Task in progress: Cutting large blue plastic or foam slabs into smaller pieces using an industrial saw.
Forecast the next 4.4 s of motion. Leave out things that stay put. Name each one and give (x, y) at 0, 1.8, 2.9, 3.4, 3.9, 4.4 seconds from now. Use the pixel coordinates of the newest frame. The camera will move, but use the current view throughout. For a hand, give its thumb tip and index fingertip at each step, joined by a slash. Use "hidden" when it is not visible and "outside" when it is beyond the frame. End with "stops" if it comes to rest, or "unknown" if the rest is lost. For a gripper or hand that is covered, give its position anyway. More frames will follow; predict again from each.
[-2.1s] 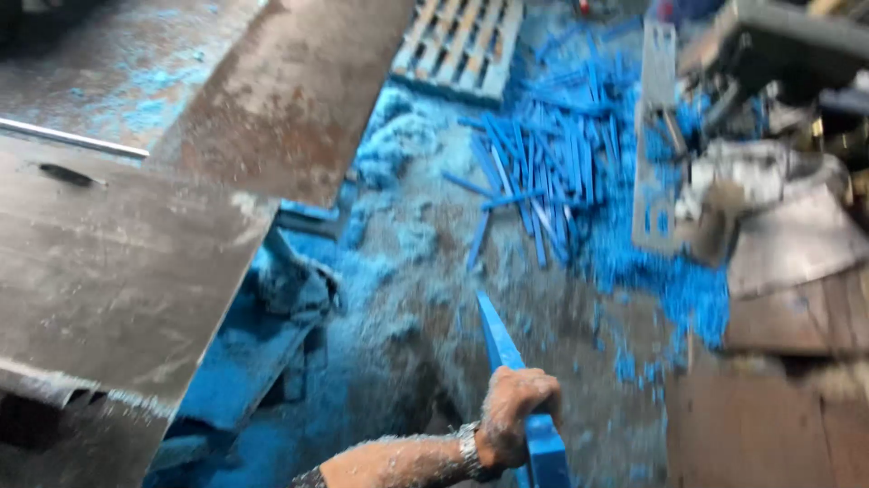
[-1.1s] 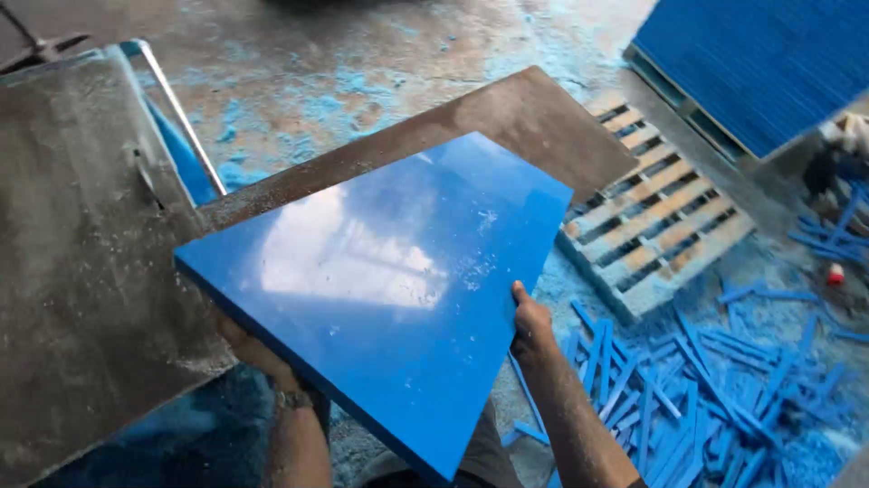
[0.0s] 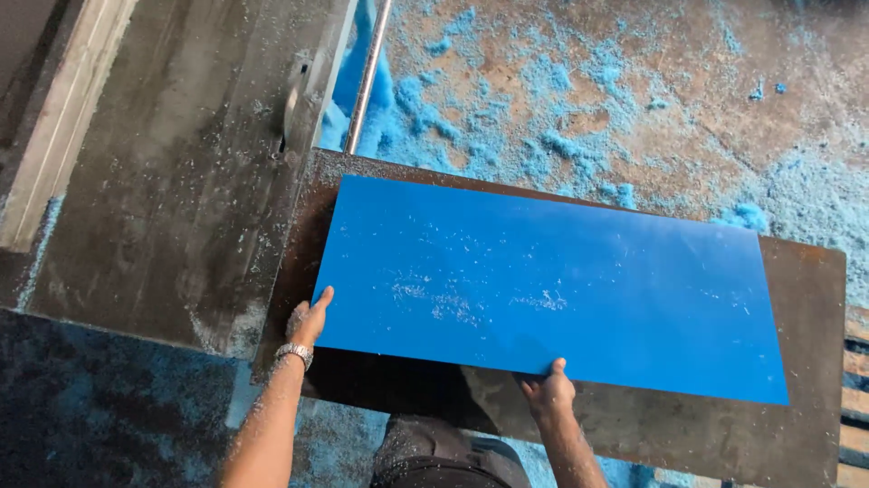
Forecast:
blue plastic slab: (543, 285) (737, 212) (737, 212) (737, 212) (737, 212) (551, 224)

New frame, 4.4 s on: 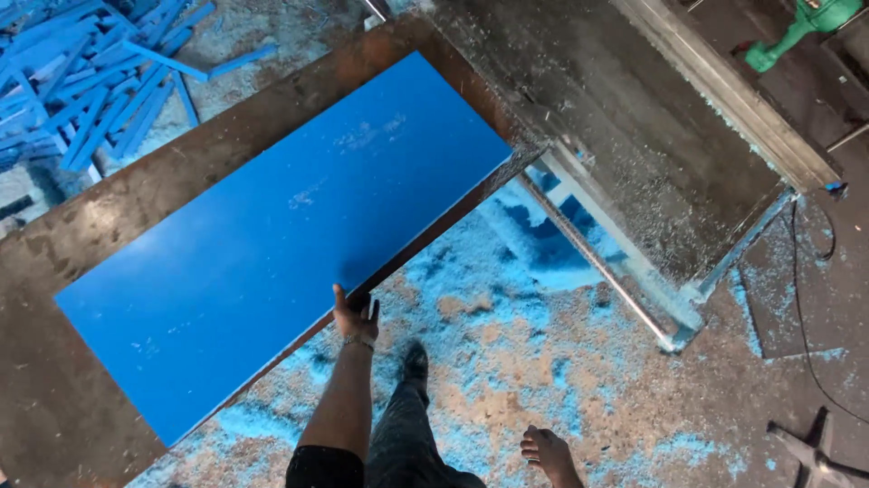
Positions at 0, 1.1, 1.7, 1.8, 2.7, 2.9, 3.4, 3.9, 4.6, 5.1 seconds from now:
blue plastic slab: (292, 237) (367, 331) (478, 290) (488, 279) (459, 348) (466, 335) (531, 288) (585, 228) (613, 203) (620, 201)
left hand: (331, 287)/(357, 292) (409, 391)/(418, 385) (509, 377)/(518, 388) (501, 378)/(506, 392) (271, 461)/outside (289, 437)/(279, 465) (384, 370)/(364, 400) (561, 265)/(543, 263) (718, 242)/(704, 188) (703, 221)/(702, 185)
right hand: (534, 422)/(526, 436) (573, 315)/(574, 323) (586, 275)/(586, 297) (595, 268)/(592, 293) (564, 352)/(565, 375) (573, 340)/(570, 356) (640, 299)/(631, 312) (713, 218)/(719, 228) (660, 99)/(647, 116) (771, 215)/(786, 234)

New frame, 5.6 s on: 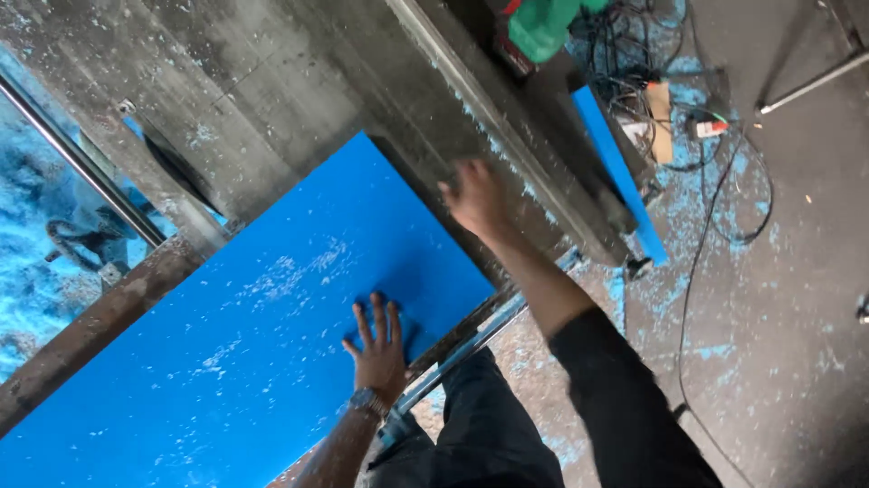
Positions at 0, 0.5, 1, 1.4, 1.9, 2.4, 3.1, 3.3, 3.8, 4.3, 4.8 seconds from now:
blue plastic slab: (231, 352) (240, 343) (225, 368) (220, 385) (240, 375) (259, 348) (283, 311) (284, 310) (295, 308) (279, 320) (260, 335)
left hand: (409, 367)/(391, 305) (391, 353)/(392, 305) (405, 366)/(391, 314) (248, 472)/(248, 453) outside (103, 482)/outside (124, 451)/(97, 479) (124, 451)/(99, 478) (143, 447)/(101, 471) (275, 469)/(212, 441) (273, 464)/(209, 437)
right hand: (444, 186)/(458, 168) (438, 148)/(485, 128) (567, 313)/(595, 317) (448, 374)/(452, 387) (389, 366)/(399, 366) (424, 321)/(426, 331) (455, 285)/(465, 295) (458, 283)/(469, 297) (440, 291)/(454, 307) (440, 333)/(433, 274) (456, 305)/(440, 256)

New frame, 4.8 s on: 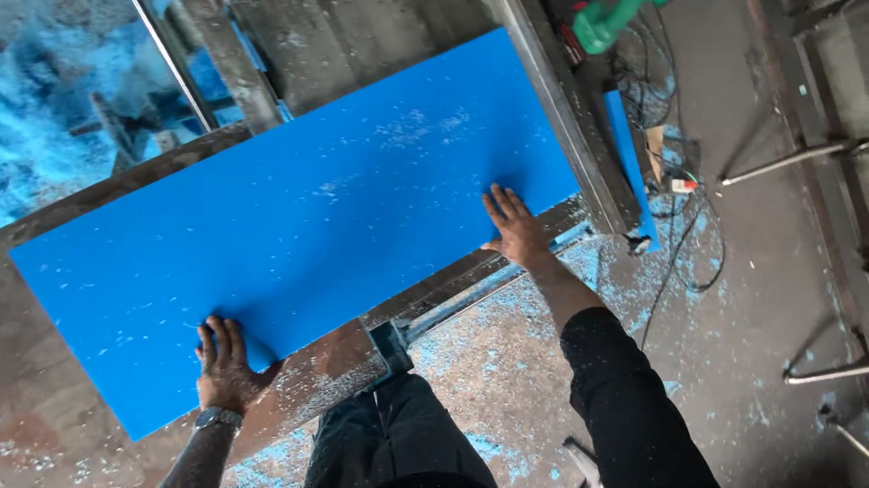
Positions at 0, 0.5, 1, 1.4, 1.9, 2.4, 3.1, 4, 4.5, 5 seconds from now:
blue plastic slab: (306, 230) (316, 222) (336, 216) (335, 218) (323, 218) (318, 215) (331, 215) (307, 217) (309, 218) (331, 210)
rusty sliding saw table: (122, 352) (122, 352) (122, 352) (122, 352) (122, 352) (122, 352) (122, 352) (122, 352) (119, 340) (76, 365)

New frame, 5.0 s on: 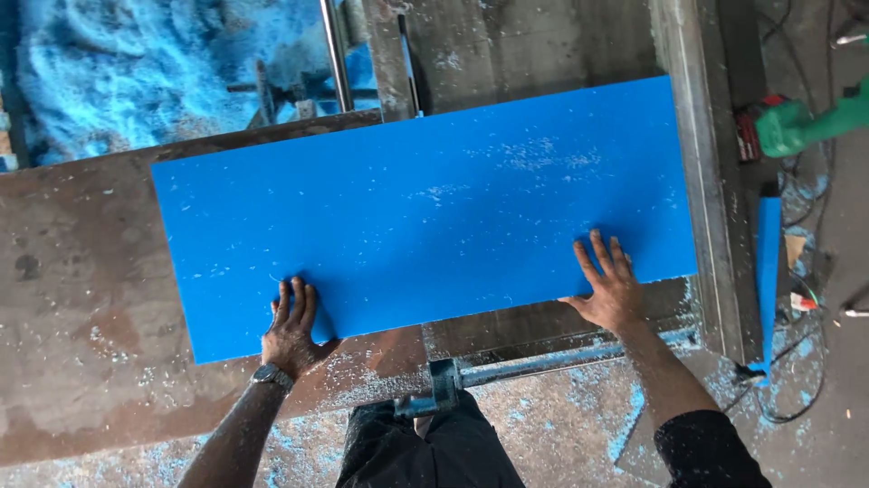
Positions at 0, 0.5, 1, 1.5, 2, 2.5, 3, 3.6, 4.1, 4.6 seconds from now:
blue plastic slab: (428, 217) (420, 218) (400, 222) (414, 217) (443, 210) (430, 209) (418, 200) (421, 203) (423, 183) (431, 148)
rusty sliding saw table: (170, 285) (183, 284) (236, 276) (240, 283) (176, 301) (177, 301) (251, 281) (216, 291) (171, 276) (188, 222)
left hand: (333, 342)/(309, 287) (330, 342)/(308, 285) (337, 338)/(306, 286) (335, 339)/(304, 285) (335, 339)/(308, 283) (331, 339)/(303, 281) (332, 333)/(299, 274) (321, 328)/(307, 270) (323, 311)/(294, 248) (324, 271)/(301, 207)
right hand: (561, 296)/(573, 246) (565, 291)/(573, 242) (561, 292)/(577, 242) (562, 289)/(579, 239) (573, 292)/(579, 239) (566, 285)/(574, 234) (561, 283)/(578, 230) (564, 286)/(577, 230) (550, 261)/(568, 206) (553, 235)/(571, 179)

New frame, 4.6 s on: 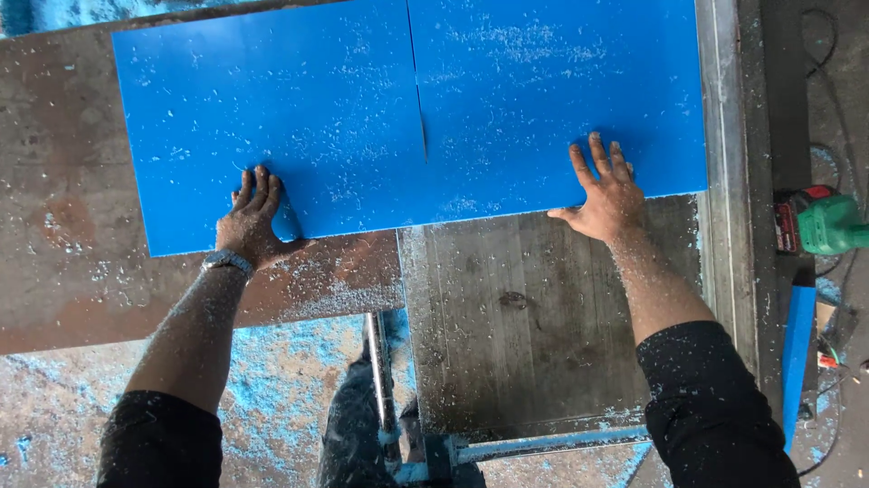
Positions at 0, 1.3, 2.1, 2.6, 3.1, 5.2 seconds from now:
blue plastic slab: (418, 111) (285, 111) (276, 112) (268, 110) (257, 66) (263, 169)
small blue plastic slab: hidden (573, 100) outside stops
rusty sliding saw table: (143, 190) (196, 199) (175, 169) (98, 198) (19, 209) outside
left hand: (303, 247)/(275, 176) (311, 225)/(276, 152) (306, 219)/(271, 154) (289, 212)/(278, 158) (306, 161)/(280, 115) (38, 160)/(51, 155)
right hand: (551, 211)/(573, 148) (557, 190)/(581, 126) (601, 72)/(616, 55) unknown

